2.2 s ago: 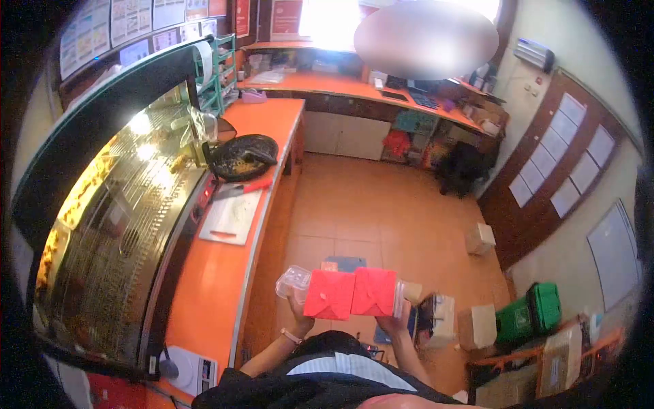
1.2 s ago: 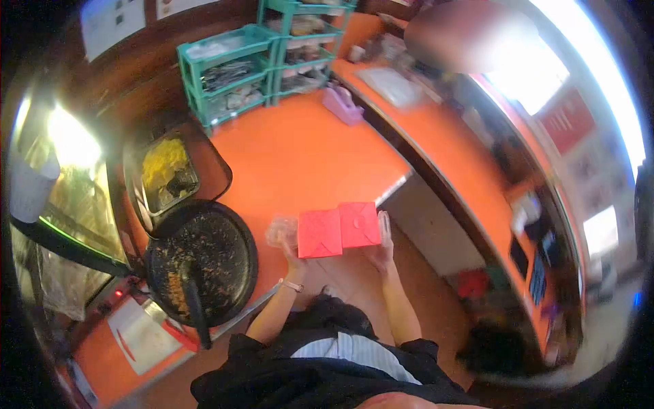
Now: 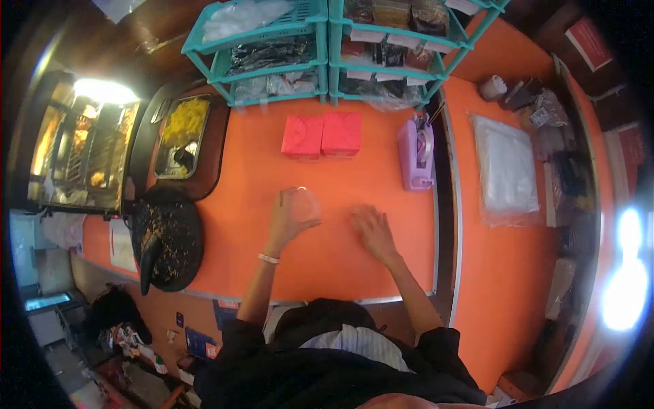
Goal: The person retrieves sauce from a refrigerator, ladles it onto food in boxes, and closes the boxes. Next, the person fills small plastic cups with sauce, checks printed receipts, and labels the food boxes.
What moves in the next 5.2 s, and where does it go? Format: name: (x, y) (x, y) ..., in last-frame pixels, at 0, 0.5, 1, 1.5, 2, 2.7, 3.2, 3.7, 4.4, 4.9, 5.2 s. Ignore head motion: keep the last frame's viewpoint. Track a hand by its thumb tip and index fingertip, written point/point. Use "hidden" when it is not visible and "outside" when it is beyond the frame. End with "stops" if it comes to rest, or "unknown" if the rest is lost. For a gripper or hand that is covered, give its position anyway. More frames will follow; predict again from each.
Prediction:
small clear plastic cup: (302, 204) (329, 241) (274, 251) stops
small clear plastic cup: (305, 203) (332, 242) (306, 246) stops
clear plastic cup lid: (363, 219) (367, 239) (367, 239) (354, 240) (342, 240) (325, 240) stops
clear plastic cup lid: (365, 219) (372, 240) stops
black mesh food cover: (186, 141) (186, 141) (186, 141) (186, 141) (186, 141) (132, 95) (133, 90) stops
black-handled scoop: (184, 160) (184, 160) (184, 160) (184, 160) (184, 160) (183, 155) (183, 152) (182, 167) (171, 159) (190, 171) (189, 172)
left hand: (310, 212)/(289, 185) (339, 262)/(326, 227) (284, 268)/(270, 237) (297, 274)/(278, 241) (163, 206)/(168, 205) (92, 146)/(99, 135) (90, 142)/(98, 130) (89, 144)/(96, 136) (88, 137)/(98, 132) stops
right hand: (362, 230)/(357, 210) (332, 268)/(336, 225) (329, 257)/(332, 232) (353, 253)/(362, 216) (284, 224)/(286, 202) (179, 153)/(173, 138) (179, 153)/(177, 144) (173, 170)/(179, 173) (168, 167)/(165, 155) (189, 175)/(187, 170) (186, 175)/(189, 169)

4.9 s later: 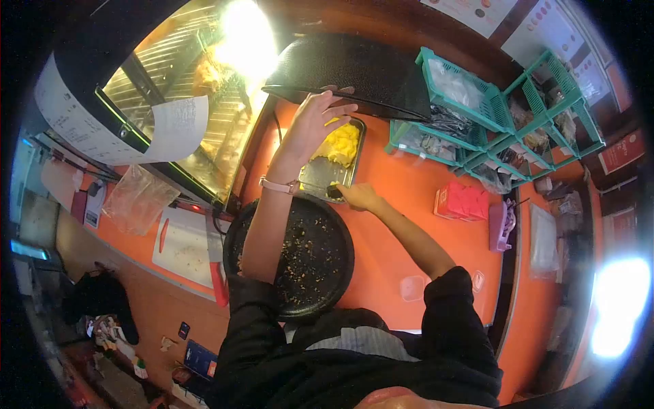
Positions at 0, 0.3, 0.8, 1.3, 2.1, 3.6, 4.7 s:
black-handled scoop: (334, 191) (330, 192) (344, 179) (388, 216) (424, 287) (319, 176) (453, 286)
left hand: (320, 91)/(340, 94) (320, 91)/(341, 94) (319, 90)/(339, 94) (318, 85)/(336, 89) (319, 90)/(336, 92) (315, 83)/(339, 90) (323, 81)/(332, 84)
right hand: (346, 197)/(340, 190) (338, 195)/(340, 189) (337, 185)/(343, 188) (397, 210)/(390, 223) (423, 300)/(434, 287) (322, 174)/(323, 185) (449, 299)/(459, 293)

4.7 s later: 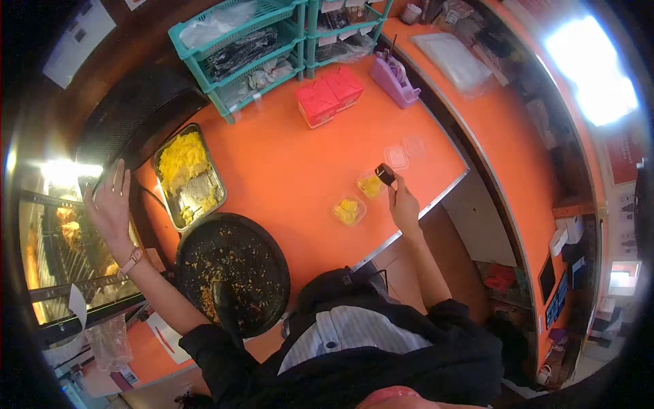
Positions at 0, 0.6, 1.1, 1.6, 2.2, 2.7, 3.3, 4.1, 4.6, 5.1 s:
clear plastic cup lid: (395, 156) (395, 156) (395, 156) (395, 161) (387, 159) (349, 209) (349, 204) (352, 204) (348, 205) (347, 204)
clear plastic cup lid: (413, 146) (413, 146) (413, 146) (413, 146) (413, 146) (413, 146) (411, 140) (398, 169) (365, 182) (366, 180)
black mesh food cover: (138, 121) (139, 128) (194, 172) stops
black-handled scoop: (384, 174) (234, 176) (205, 194) stops
left hand: (89, 181)/(105, 162) (107, 202)/(122, 183) (186, 250)/(196, 239) (209, 251)/(214, 247) (341, 204)/(319, 182) (361, 228)/(331, 200) (359, 215)/(348, 201) (363, 212)/(353, 194) (358, 216)/(340, 192) (356, 217)/(339, 192)
right hand: (388, 191)/(393, 177) (244, 183)/(241, 169) (359, 161)/(375, 143) (388, 166)/(407, 144) (391, 177)/(379, 144) (367, 220)/(338, 201) (407, 149)/(412, 125) (399, 182)/(409, 152) (362, 196)/(370, 166) (355, 176)/(364, 166)

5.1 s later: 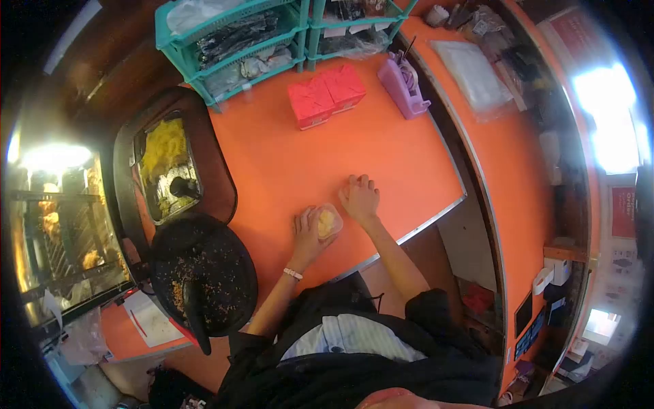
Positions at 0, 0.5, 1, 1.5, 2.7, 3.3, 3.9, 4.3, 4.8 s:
small clear plastic cup: (326, 223) (326, 224) (326, 222) (329, 199) (361, 202) stops
small clear plastic cup: (353, 196) (352, 190) (350, 188) (340, 192) (366, 200) stops
clear plastic cup lid: (326, 221) (325, 219) (326, 219) (329, 203) hidden hidden hidden hidden hidden
strip of printed labels: hidden hidden hidden hidden (542, 280) (542, 280) (543, 294) (541, 304) (536, 301)
left hand: (335, 235)/(319, 207) (335, 235)/(322, 207) (336, 235)/(321, 206) (344, 216)/(325, 188) (468, 260)/(464, 254) (538, 282)/(541, 270) (531, 306)/(537, 293) (529, 316)/(535, 306) (525, 318)/(526, 306)
right hand: (340, 190)/(352, 180) (341, 198)/(344, 177) (336, 188)/(342, 173) (328, 200)/(340, 172) (423, 350)/(416, 349) (539, 318)/(540, 317) (530, 339)/(535, 340) (527, 346)/(532, 345) (530, 344)/(531, 343)

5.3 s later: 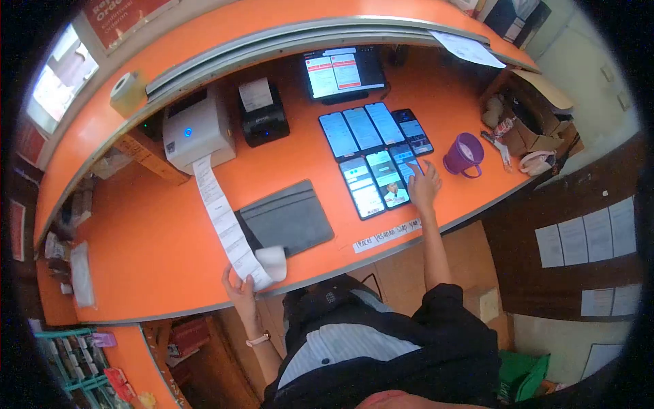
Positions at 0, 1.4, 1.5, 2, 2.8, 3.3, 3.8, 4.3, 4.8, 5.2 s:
strip of printed labels: (227, 225) (235, 255) (234, 256) (235, 262) (231, 261) (232, 264) (226, 247) (219, 241) (210, 241) (210, 241)
white printed label sticker: hidden hidden hidden hidden (259, 336) (305, 350) (287, 321) (276, 314) (208, 333) (146, 377)
white printed label sticker: hidden hidden hidden hidden hidden hidden hidden (234, 302) (168, 368) (147, 390)
left hand: (250, 277)/(229, 265) (257, 321)/(235, 297) (256, 321)/(235, 298) (256, 328)/(234, 303) (260, 335)/(255, 333) (294, 365)/(287, 358) (245, 306)/(225, 290) (234, 309)/(228, 307) (170, 352)/(167, 355) outside
right hand: (412, 177)/(412, 163) (266, 315)/(263, 308) (266, 319)/(264, 313) (273, 333)/(273, 330) (270, 341)/(268, 333) (281, 337)/(277, 327) (256, 315)/(255, 307) (244, 307)/(245, 305) (190, 336)/(193, 335) (146, 386)/(147, 384)

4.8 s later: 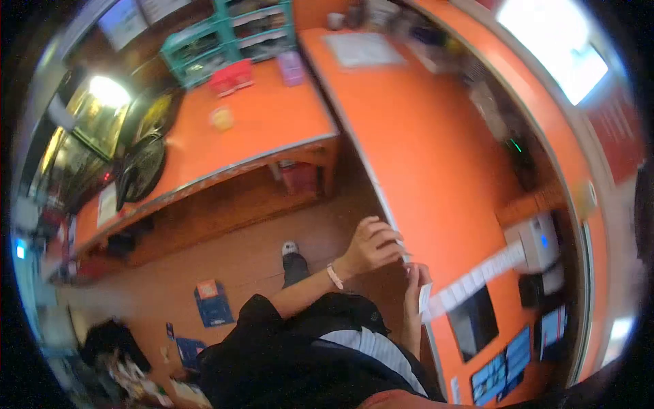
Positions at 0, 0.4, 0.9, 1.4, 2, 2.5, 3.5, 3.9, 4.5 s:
white printed label sticker: (424, 299) (283, 146) (239, 67) (238, 60) (237, 63) (238, 56) (238, 64) (238, 63) (233, 58)
white printed label sticker: (330, 206) (255, 136) (224, 74) (222, 69) (221, 76) stops
left hand: (397, 249)/(395, 245) (225, 143)/(218, 138) (190, 129)/(181, 124) (217, 77)/(207, 72) (223, 84)/(213, 73) (228, 54)/(226, 55) (213, 49)/(208, 45) (199, 49)/(200, 44) (202, 53)/(203, 49)
right hand: (408, 268)/(408, 272) (263, 138)/(265, 139) (230, 68)/(234, 69) (226, 66)/(227, 66) (227, 64)/(229, 56) (237, 54)/(239, 46) (241, 75)/(236, 65) (239, 76)/(236, 65) (230, 68)/(232, 60)

